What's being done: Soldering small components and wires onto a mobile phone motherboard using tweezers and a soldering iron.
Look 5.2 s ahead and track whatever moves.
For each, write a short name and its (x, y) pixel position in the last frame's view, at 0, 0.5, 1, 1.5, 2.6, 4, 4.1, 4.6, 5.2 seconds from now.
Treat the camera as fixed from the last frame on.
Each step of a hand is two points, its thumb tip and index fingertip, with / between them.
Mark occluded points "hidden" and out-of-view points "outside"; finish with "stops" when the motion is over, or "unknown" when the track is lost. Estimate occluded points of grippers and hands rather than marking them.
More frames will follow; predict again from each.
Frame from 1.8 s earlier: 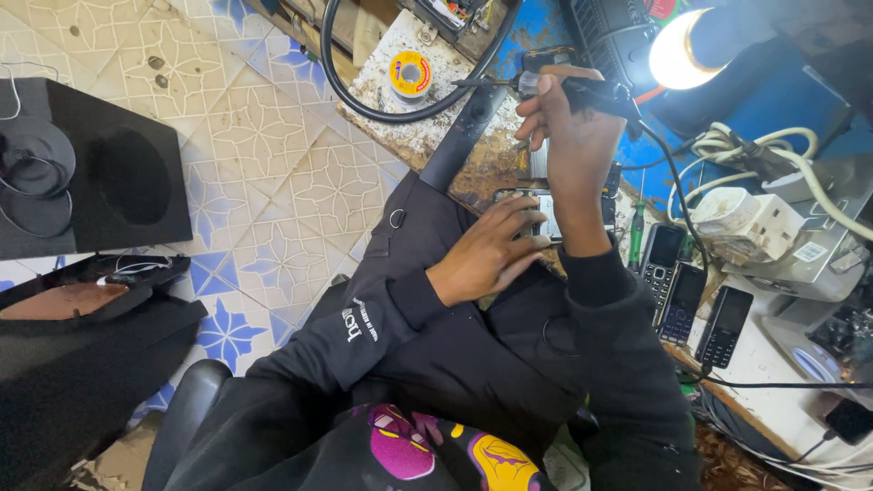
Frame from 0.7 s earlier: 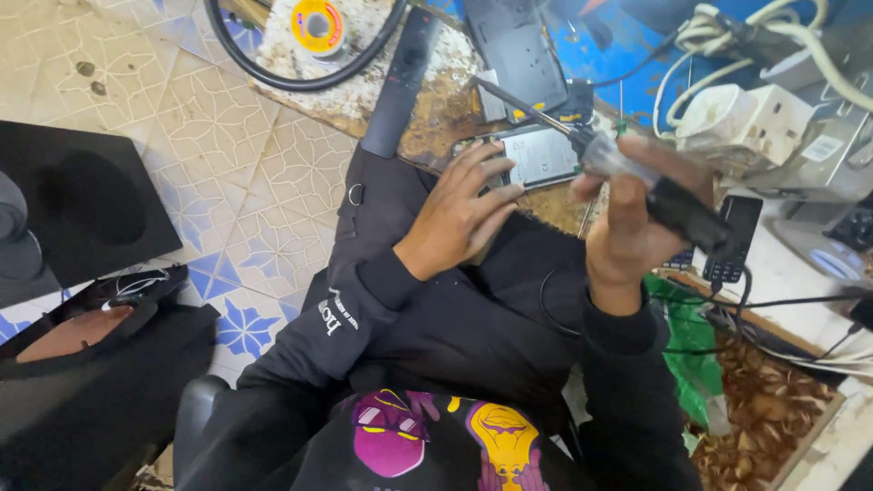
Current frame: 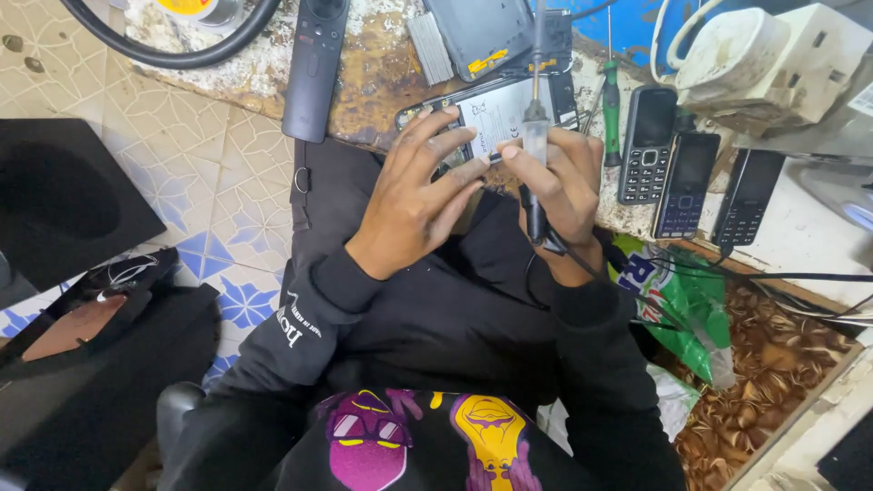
soldering iron with black and clear handle: (535, 136) (528, 149) (524, 162) (529, 175) (556, 101) (548, 98) stops
right hand: (513, 160)/(503, 144) (512, 173)/(496, 158) (506, 181)/(491, 168) (508, 196)/(497, 183) (500, 150)/(527, 116) (488, 155)/(514, 113) stops

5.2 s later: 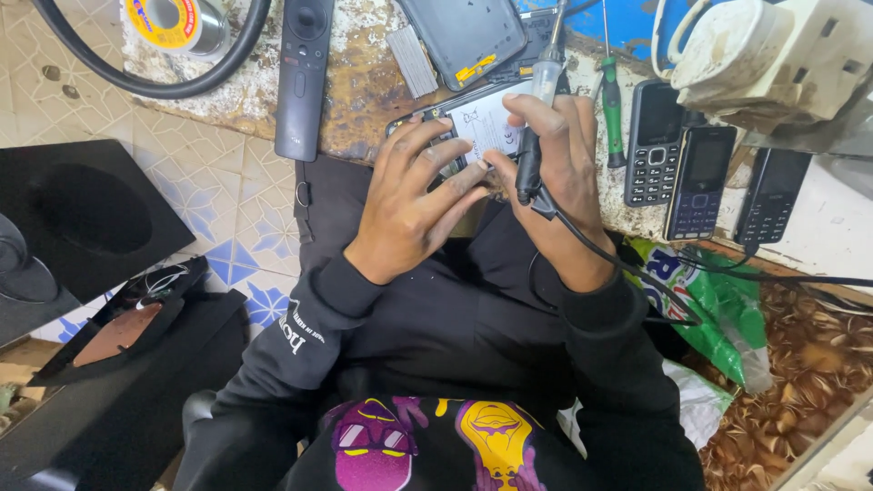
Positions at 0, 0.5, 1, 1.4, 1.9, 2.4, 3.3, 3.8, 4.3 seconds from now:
soldering iron with black and clear handle: (544, 82) (584, 127) (655, 145) (610, 103) (560, 66) (552, 51) (545, 51) stops
right hand: (485, 150)/(507, 102) (553, 168)/(570, 140) (687, 142)/(677, 126) (640, 98)/(614, 87) (595, 30)/(568, 34) outside/(558, 28) (567, 1)/(548, 36) outside/(546, 24) (567, 8)/outside

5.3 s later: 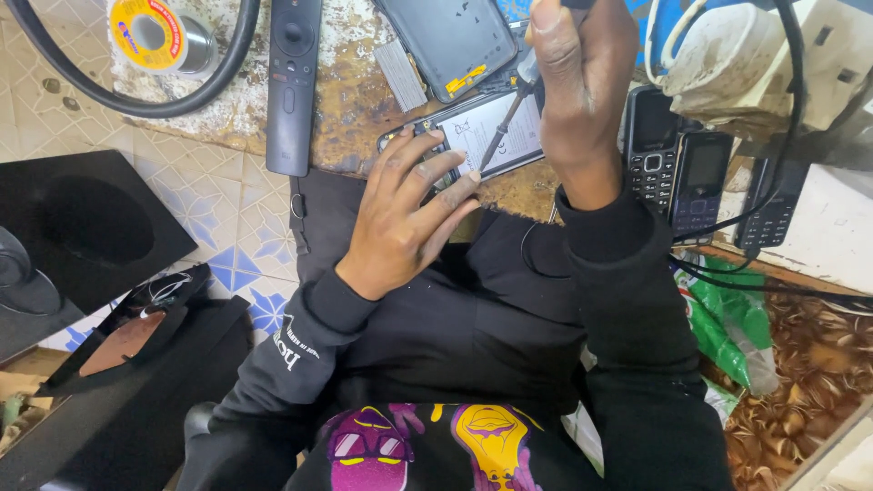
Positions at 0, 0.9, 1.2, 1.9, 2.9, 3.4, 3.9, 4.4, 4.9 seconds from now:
soldering iron with black and clear handle: (531, 65) (530, 64) (534, 63) (806, 413) (687, 306) (595, 161) (548, 66) (545, 45) (546, 63)
left hand: (475, 201)/(474, 177) (475, 201)/(473, 177) (476, 201)/(473, 177) (452, 231)/(452, 211) (451, 211)/(447, 189) (453, 210)/(448, 187) stops
right hand: (553, 24)/outside (551, 25)/outside (562, 22)/(537, 15) (822, 477)/(751, 353) (650, 327)/(673, 309) (578, 192)/(594, 172) (558, 59)/(585, 79) (576, 17)/(583, 64) unknown

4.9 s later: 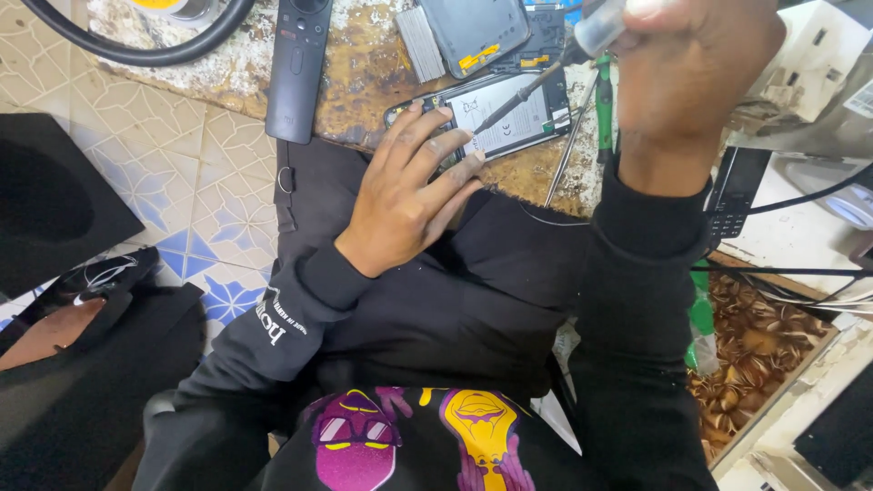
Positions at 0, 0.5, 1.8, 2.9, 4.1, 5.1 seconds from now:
soldering iron with black and clear handle: (588, 44) (588, 60) (566, 61) (556, 57) stops
left hand: (481, 180)/(476, 157) (455, 180)/(451, 154) stops

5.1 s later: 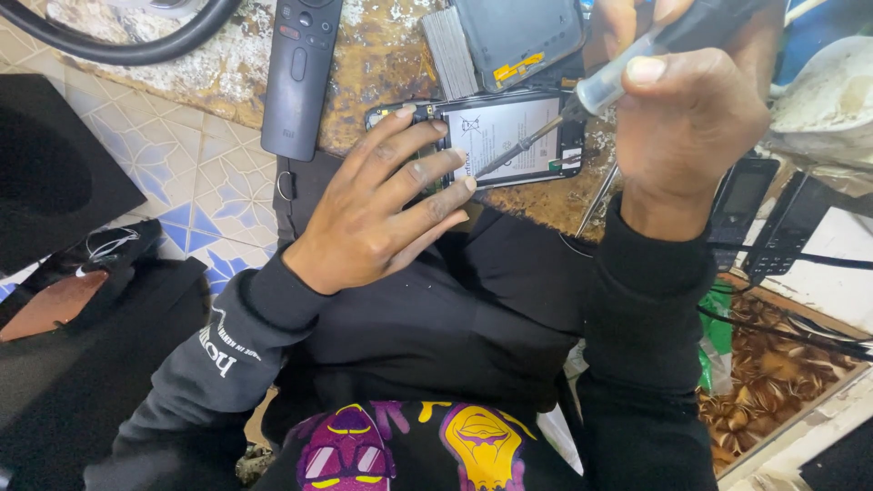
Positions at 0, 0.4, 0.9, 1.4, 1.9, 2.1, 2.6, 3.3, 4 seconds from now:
soldering iron with black and clear handle: (607, 83) (605, 82) (604, 83) (606, 83) (604, 83) (605, 82) (603, 84) (603, 83) (706, 154)
right hand: (641, 71)/(687, 11) (639, 71)/(685, 24) (640, 67)/(682, 14) (641, 71)/(686, 13) (634, 73)/(680, 17) (639, 72)/(686, 5) (640, 74)/(681, 22) (640, 75)/(677, 20) (718, 169)/(770, 123)

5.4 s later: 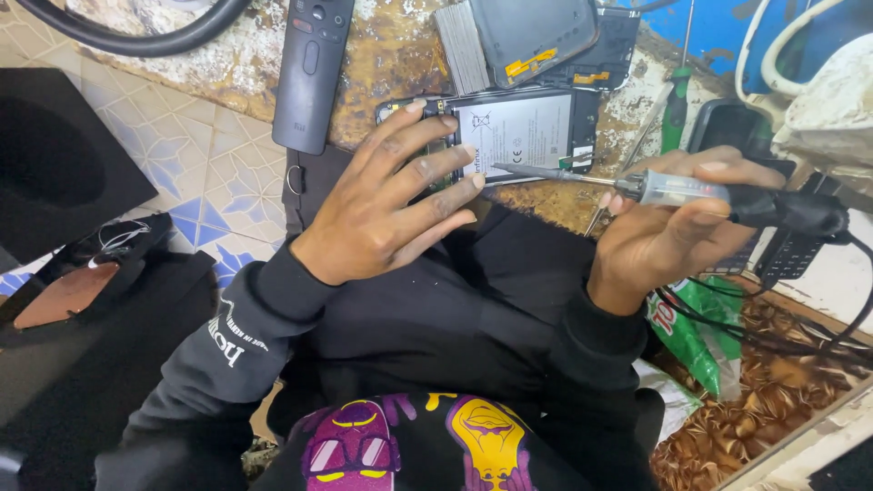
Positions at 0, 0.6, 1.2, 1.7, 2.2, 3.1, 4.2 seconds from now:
soldering iron with black and clear handle: (675, 191) (669, 189) (687, 278) (591, 140) (567, 109) stops
right hand: (710, 213)/(704, 170) (705, 202)/(694, 174) (708, 328)/(736, 271) (549, 197)/(590, 187) (494, 162)/(537, 137) stops

